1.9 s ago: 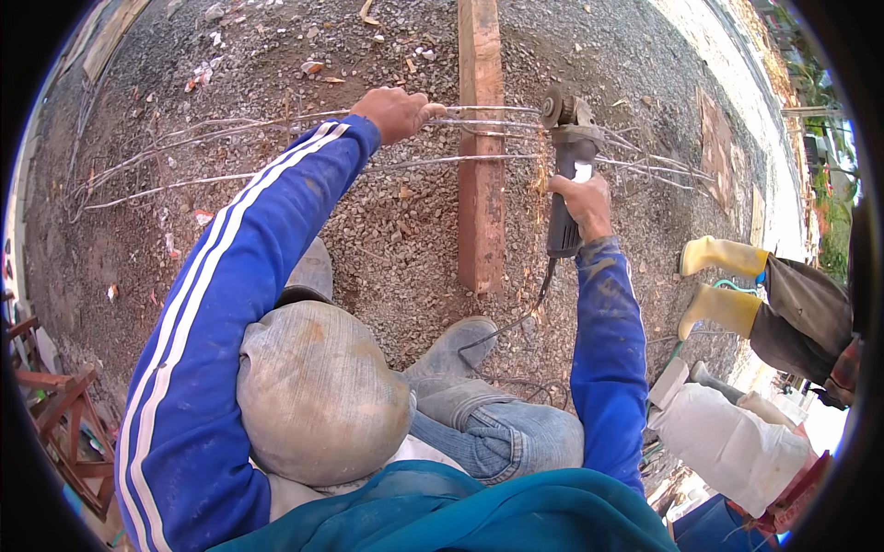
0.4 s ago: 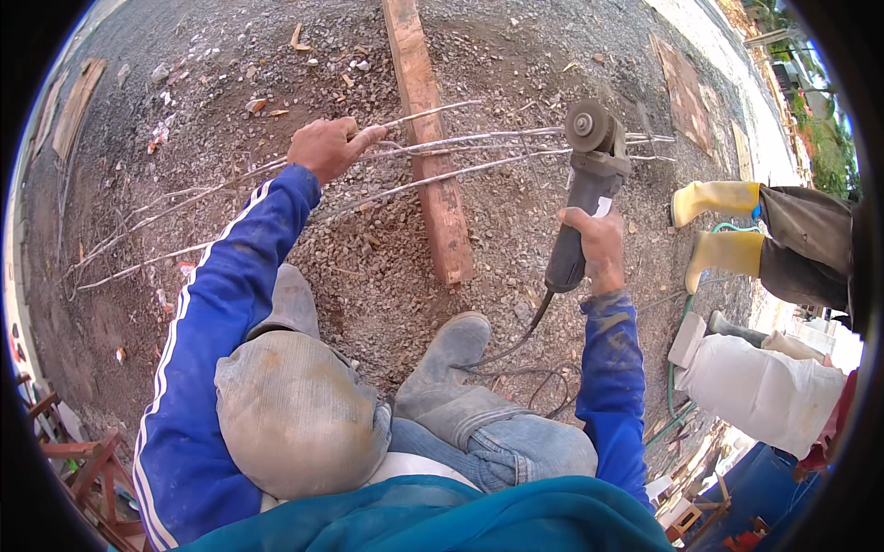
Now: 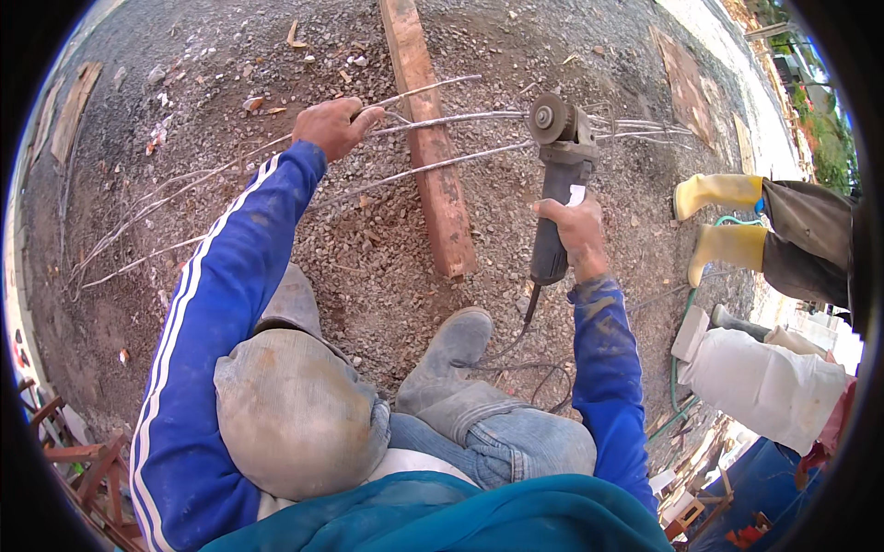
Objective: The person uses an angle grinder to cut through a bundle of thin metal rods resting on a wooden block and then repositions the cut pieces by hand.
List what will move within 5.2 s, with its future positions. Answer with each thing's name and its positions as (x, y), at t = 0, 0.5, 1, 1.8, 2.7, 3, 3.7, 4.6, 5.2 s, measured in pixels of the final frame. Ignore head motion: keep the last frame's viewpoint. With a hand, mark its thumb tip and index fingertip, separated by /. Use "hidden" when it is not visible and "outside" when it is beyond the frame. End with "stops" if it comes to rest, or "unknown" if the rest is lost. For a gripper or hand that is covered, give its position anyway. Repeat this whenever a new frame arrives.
angle grinder: (562, 179) (541, 192) stops
left hand: (381, 114)/(350, 120) (394, 183)/(381, 180) (393, 181)/(373, 189) (396, 182)/(377, 185) stops
right hand: (539, 206)/(551, 195) (525, 226)/(540, 210) (523, 221)/(540, 206) stops

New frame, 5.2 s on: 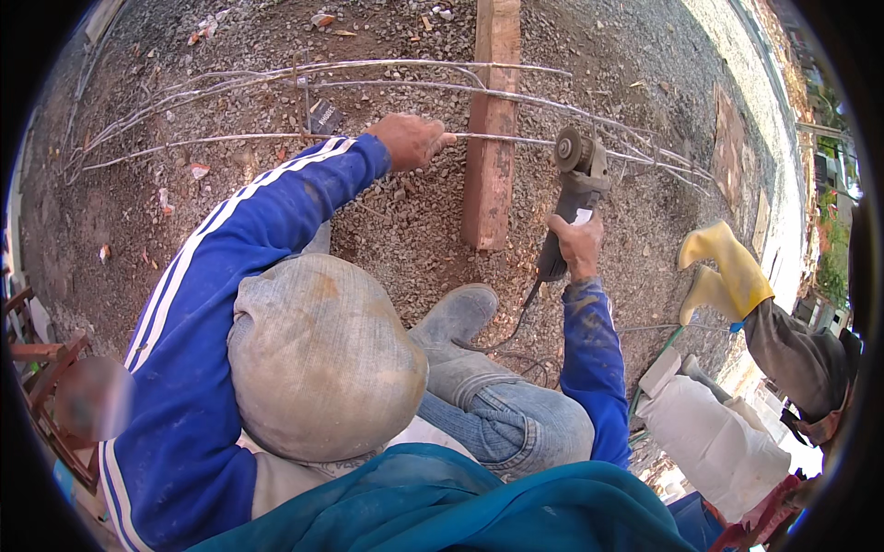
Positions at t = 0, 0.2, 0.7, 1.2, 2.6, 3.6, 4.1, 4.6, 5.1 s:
angle grinder: (577, 193) (577, 192) (573, 199) (601, 212) (629, 202) (571, 159) stops
long bundle of thin metal rods with wire ties: (307, 94) (306, 94) (307, 95) (311, 91) (309, 92) (304, 82) (292, 86) stops
left hand: (450, 142)/(428, 139) (449, 141)/(427, 139) (450, 143)/(427, 141) (470, 96)/(462, 73) (451, 64)/(419, 60) (454, 68)/(417, 61) (457, 68)/(419, 64) stops
right hand: (552, 217)/(572, 206) (552, 215)/(571, 205) (549, 221)/(569, 212) (574, 230)/(587, 223) (603, 214)/(609, 210) (549, 183)/(568, 177) (547, 176)/(565, 171) stops

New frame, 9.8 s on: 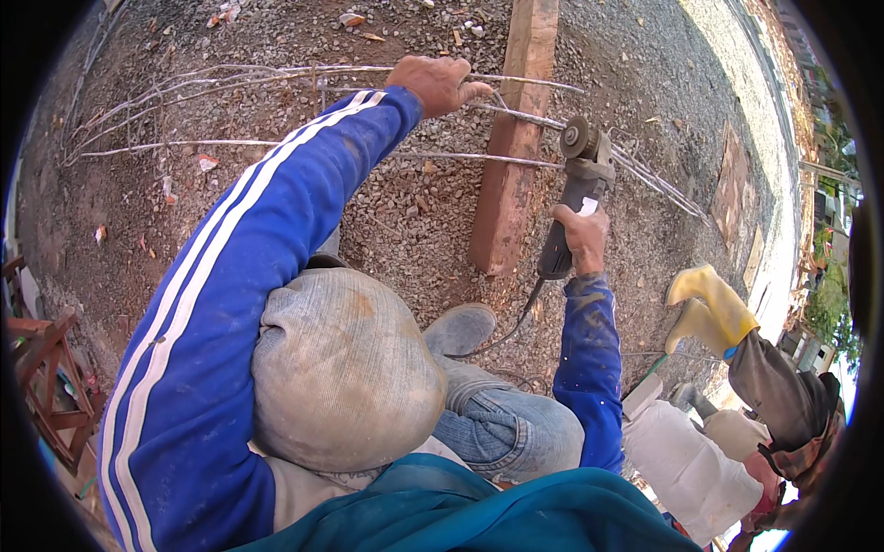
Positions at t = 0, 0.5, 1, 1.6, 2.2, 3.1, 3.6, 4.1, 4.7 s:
angle grinder: (581, 189) (582, 189) (584, 191) (583, 190) (598, 269) (560, 341) (554, 348) (559, 350) (556, 366)
long bundle of thin metal rods with wire ties: (312, 91) (313, 91) (314, 91) (313, 91) (312, 94) (362, 90) (362, 90) (472, 50) (556, 237)
left hand: (486, 90)/(451, 80) (487, 91)/(451, 79) (489, 92)/(454, 79) (487, 91)/(452, 80) (477, 91)/(451, 72) (260, 141)/(281, 51) (239, 122)/(263, 61) (386, 75)/(415, 22) (598, 225)/(574, 219)
right hand: (557, 207)/(571, 205) (557, 208)/(571, 205) (559, 207)/(572, 206) (558, 208)/(568, 204) (618, 270)/(595, 263) (556, 340)/(551, 338) (556, 349)/(540, 343) (561, 350)/(546, 344) (556, 367)/(540, 360)

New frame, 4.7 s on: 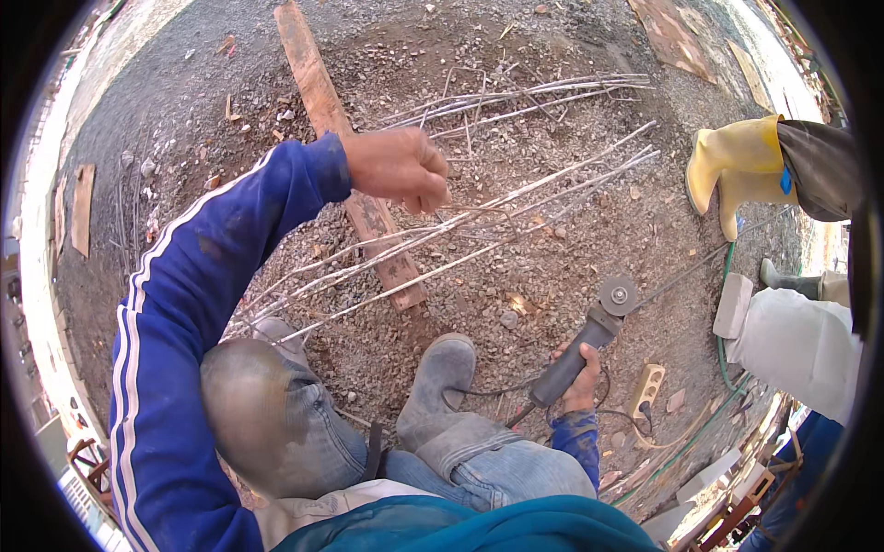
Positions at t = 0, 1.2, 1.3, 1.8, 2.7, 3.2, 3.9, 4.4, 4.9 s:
angle grinder: (587, 342) (575, 323) (573, 314) (573, 312) (572, 309) (542, 226) (456, 177) (409, 156) (431, 172)
long bundle of thin metal rods with wire ties: (414, 241) (414, 241) (341, 279) (325, 198) (312, 191) (303, 209) (272, 228) stops
left hand: (449, 195)/(429, 208) (263, 341)/(233, 281) (274, 346)/(249, 300) (259, 294)/(256, 234) (221, 295)/(216, 244) (248, 271)/(235, 246) (229, 260)/(214, 241) (431, 277)/(423, 224) (444, 296)/(433, 240)
right hand: (585, 345)/(567, 346) (571, 329)/(558, 325) (569, 322)/(557, 315) (564, 326)/(560, 312) (561, 323)/(558, 311) (527, 245)/(530, 233) (462, 162)/(444, 179) (449, 142)/(407, 150) (472, 151)/(421, 167)

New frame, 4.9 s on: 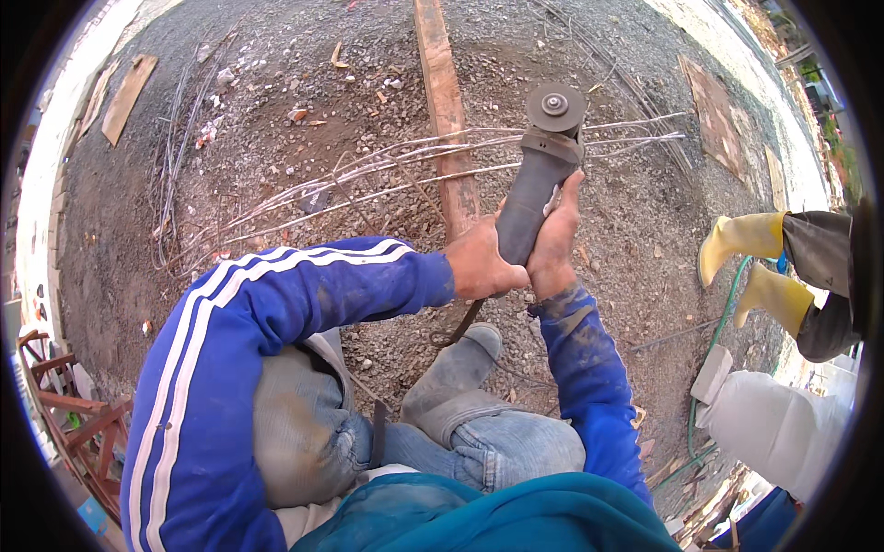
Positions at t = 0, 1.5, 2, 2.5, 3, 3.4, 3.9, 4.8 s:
angle grinder: (539, 177) (532, 173) (518, 177) (520, 174) (531, 166) (528, 182) stops
long bundle of thin metal rods with wire ties: (366, 172) (402, 164) (378, 173) (375, 174) (373, 180) (377, 181) stops
left hand: (524, 278)/(519, 232) (417, 144)/(402, 156) (416, 146)/(405, 154) (419, 143)/(407, 152) (424, 147)/(411, 159) stops
right hand: (574, 172)/(525, 170) (507, 196)/(523, 188) (502, 199)/(519, 186) (504, 197)/(527, 186) (511, 196)/(528, 185) (513, 204)/(529, 196) (516, 207)/(537, 196) (517, 211)/(542, 200)

